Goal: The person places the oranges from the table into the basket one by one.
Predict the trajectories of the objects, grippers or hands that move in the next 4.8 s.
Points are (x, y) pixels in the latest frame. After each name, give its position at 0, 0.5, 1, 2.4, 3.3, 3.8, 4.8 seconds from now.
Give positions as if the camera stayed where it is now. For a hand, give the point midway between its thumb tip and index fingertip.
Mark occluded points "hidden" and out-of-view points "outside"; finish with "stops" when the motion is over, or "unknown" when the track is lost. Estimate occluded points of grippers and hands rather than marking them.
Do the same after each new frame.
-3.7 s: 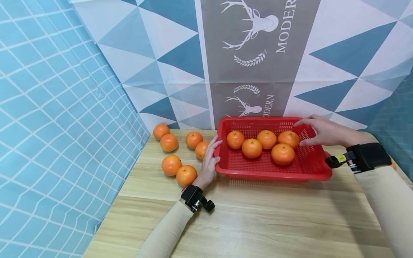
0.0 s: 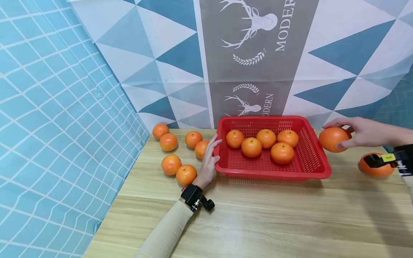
orange: (334, 139) (316, 141) (306, 147) (294, 163) stops
right hand: (329, 139) (310, 142) (300, 151) (292, 169) (293, 164) (298, 157) unknown

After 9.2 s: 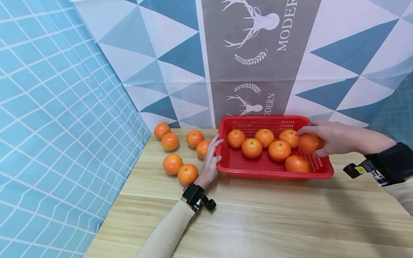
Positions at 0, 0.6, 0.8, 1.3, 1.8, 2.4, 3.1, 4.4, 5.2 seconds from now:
orange: (310, 143) (289, 147) (281, 150) (270, 155) (267, 161) stops
right hand: (306, 150) (283, 155) (275, 156) (263, 161) (261, 169) (261, 167) (261, 168) (305, 152) (319, 139)

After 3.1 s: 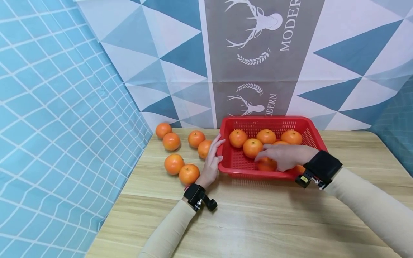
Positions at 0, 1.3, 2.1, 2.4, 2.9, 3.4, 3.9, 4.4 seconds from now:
right hand: (263, 168) (307, 152) (321, 139) (324, 137) (319, 142) (315, 144) stops

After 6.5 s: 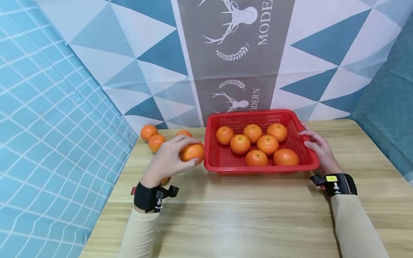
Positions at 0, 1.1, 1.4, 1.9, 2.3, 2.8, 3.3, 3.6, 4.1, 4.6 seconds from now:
orange: (192, 154) (229, 152) (231, 152) (230, 156) (231, 158) stops
left hand: (195, 152) (232, 151) (233, 152) (232, 157) (232, 161) (230, 165) (229, 164) (230, 161) (224, 144) (202, 124)

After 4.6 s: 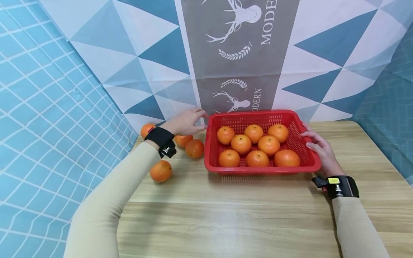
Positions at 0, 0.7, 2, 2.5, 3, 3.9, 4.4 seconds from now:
orange: (183, 140) (183, 140) (184, 139) (186, 131) (188, 119) (224, 115) (254, 115)
left hand: (203, 124) (185, 126) (187, 136) (187, 127) (189, 114) (228, 109) (260, 111)

